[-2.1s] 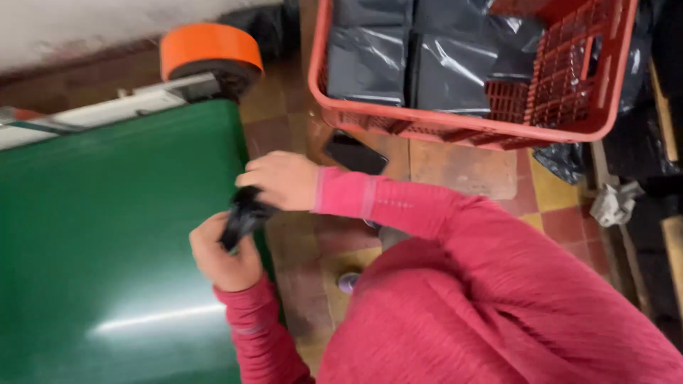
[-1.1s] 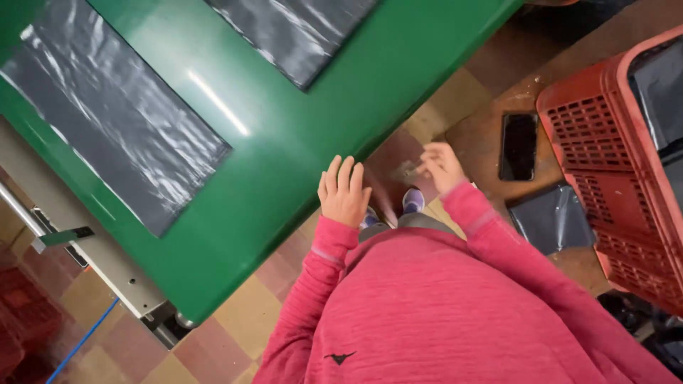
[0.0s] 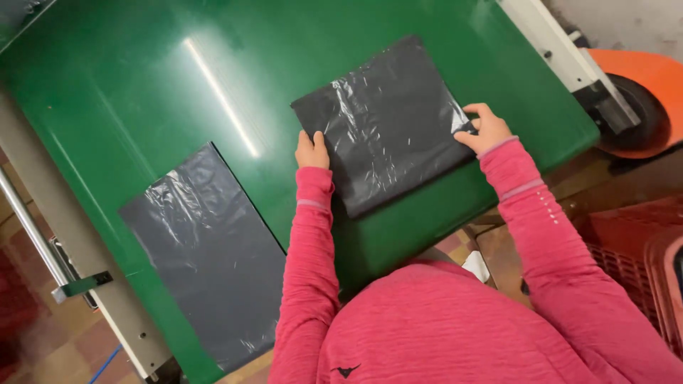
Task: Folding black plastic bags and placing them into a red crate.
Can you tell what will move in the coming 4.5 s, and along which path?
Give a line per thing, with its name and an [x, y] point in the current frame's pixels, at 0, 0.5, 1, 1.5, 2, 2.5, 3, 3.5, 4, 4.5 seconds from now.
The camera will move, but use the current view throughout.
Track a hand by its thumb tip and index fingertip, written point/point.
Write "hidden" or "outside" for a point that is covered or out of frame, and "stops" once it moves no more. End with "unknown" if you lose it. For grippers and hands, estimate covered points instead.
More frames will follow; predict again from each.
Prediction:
black plastic bag: [384, 126] [390, 123] [393, 148] [433, 146] [458, 171] [461, 187] [467, 177] stops
black plastic bag: [208, 256] [208, 256] [208, 256] [208, 256] [208, 256] [208, 256] [208, 256] [302, 283] [282, 218] [276, 223]
left hand: [319, 132]/[307, 131] [371, 150]/[355, 134] [311, 142]/[350, 127] [392, 200]/[383, 185] [437, 189]/[434, 188] [430, 179]/[414, 178] [340, 347]/[336, 346] [278, 349]/[276, 342] [219, 240]/[223, 235] [227, 232]/[216, 222]
right hand: [457, 136]/[465, 109] [406, 82]/[401, 42] [420, 100]/[420, 98] [463, 165]/[460, 158] [452, 219]/[445, 206] [484, 209]/[486, 206] [416, 320]/[408, 306] [396, 306]/[397, 302] [347, 171]/[329, 182] [292, 174]/[293, 153]

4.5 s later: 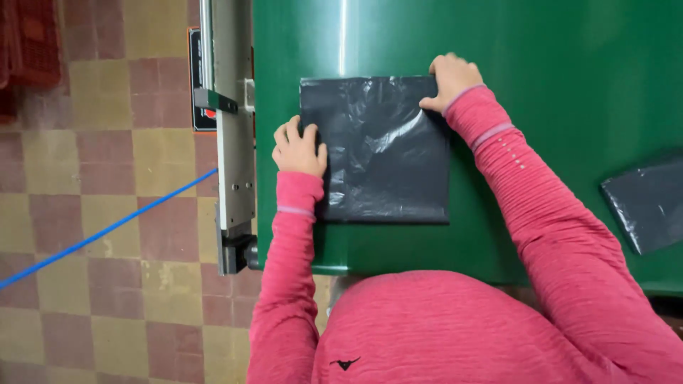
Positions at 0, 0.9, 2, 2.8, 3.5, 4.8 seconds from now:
black plastic bag: [648, 203] [648, 203] [648, 203] [678, 168] [659, 215] outside
black plastic bag: [376, 149] [386, 176] [430, 185] outside [666, 215] outside
left hand: [325, 143]/[316, 127] [337, 215]/[319, 185] [413, 177]/[401, 166] outside/[674, 114] [653, 207]/[672, 190] [510, 313]/[522, 286]
right hand: [420, 96]/[433, 68] [443, 205]/[437, 198] [446, 194]/[437, 183] outside [681, 223]/outside [572, 335]/[575, 330]

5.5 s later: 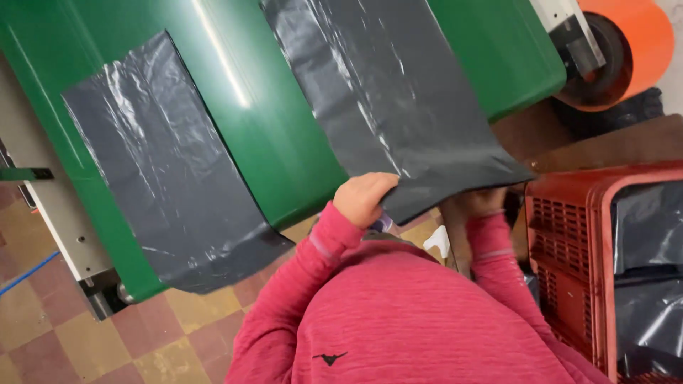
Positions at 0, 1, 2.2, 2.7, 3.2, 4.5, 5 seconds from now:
black plastic bag: [390, 101] [391, 27] [398, 27] [407, 87] [335, 133] stops
black plastic bag: [171, 171] [171, 171] [171, 171] [171, 171] [171, 171] [203, 179] [216, 138]
left hand: [380, 192]/[393, 179] [388, 48]/[376, 24] [364, 113]/[354, 88] [367, 78]/[374, 91] [336, 178]/[326, 168] [208, 268]/[201, 271] [140, 136]/[150, 136]
right hand: [481, 164]/[480, 142] [448, 7]/outside [429, 79]/[422, 59] [425, 120]/[420, 115] [413, 165]/[415, 163] [319, 229]/[322, 220] [255, 77]/[251, 88]

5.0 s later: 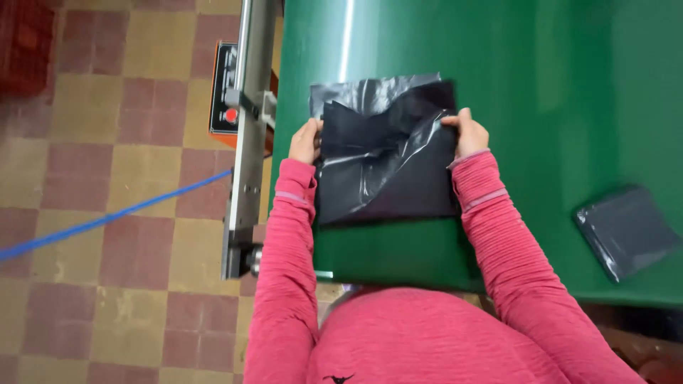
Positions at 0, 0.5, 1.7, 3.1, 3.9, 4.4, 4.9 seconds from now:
black plastic bag: [626, 231] [626, 231] [626, 231] [629, 214] outside outside outside
black plastic bag: [384, 151] [379, 138] [404, 185] [615, 207] outside outside outside
left hand: [316, 125]/[322, 128] [319, 112]/[309, 86] [362, 215]/[361, 216] [581, 184]/[562, 172] outside [591, 381]/[597, 375] [531, 326]/[548, 307]
right hand: [464, 111]/[449, 119] [418, 92]/[426, 59] [376, 233]/[367, 217] [608, 215]/[642, 212] outside outside [555, 335]/[563, 326]

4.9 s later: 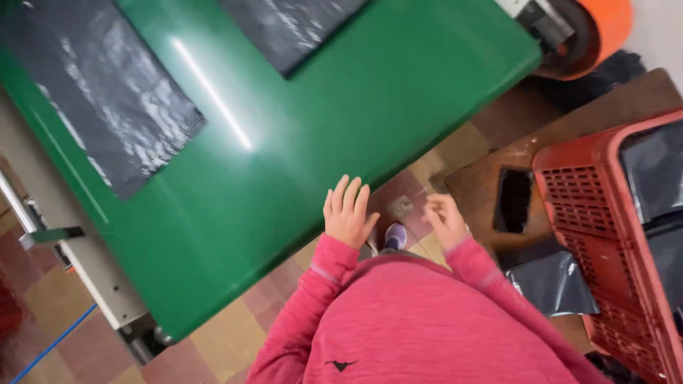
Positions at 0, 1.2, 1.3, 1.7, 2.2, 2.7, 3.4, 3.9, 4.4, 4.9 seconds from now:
black plastic bag: [293, 27] outside outside outside outside outside [388, 26] [387, 52] [364, 58] [364, 58]
black plastic bag: [107, 91] [107, 91] [107, 91] [107, 91] [107, 91] [107, 91] [107, 91] [107, 91] [107, 91] [175, 152]
left hand: [375, 214]/[366, 187] [292, 9]/[286, 17] [288, 6]/[284, 15] [331, 4]/outside [294, 23]/[326, 13] [331, 59]/[311, 43] [356, 41]/[361, 55] [371, 55]/[358, 63] [289, 221]/[292, 220] [274, 196]/[274, 199]
right hand: [431, 213]/[433, 200] [405, 21]/[414, 5] [402, 14]/[415, 2] outside outside [422, 15]/[416, 13] [409, 66]/[401, 62] [432, 79]/[432, 74] [362, 170]/[356, 168] [335, 152]/[335, 152]

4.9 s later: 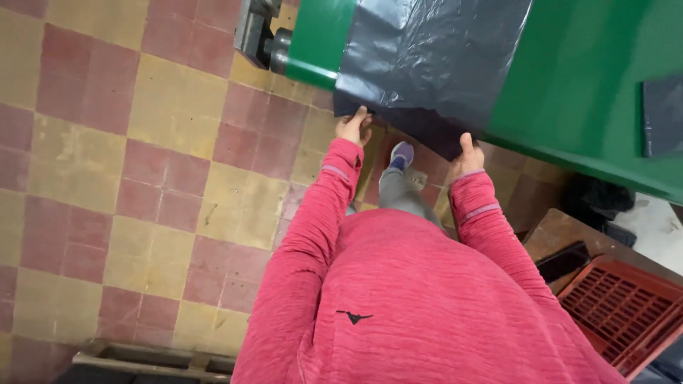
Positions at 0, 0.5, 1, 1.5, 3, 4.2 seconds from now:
black plastic bag: [664, 115] [664, 115] [664, 115] [664, 115] [664, 115] [649, 160]
black plastic bag: [432, 66] [434, 73] outside outside [465, 45] [651, 159]
left hand: [363, 109]/[359, 110] [350, 115]/[348, 116] outside outside [452, 19]/[430, 13] [631, 130]/[639, 101]
right hand: [468, 134]/[462, 127] [466, 155]/[482, 143] [560, 10]/[533, 4] outside [460, 78]/[456, 78] [669, 178]/outside

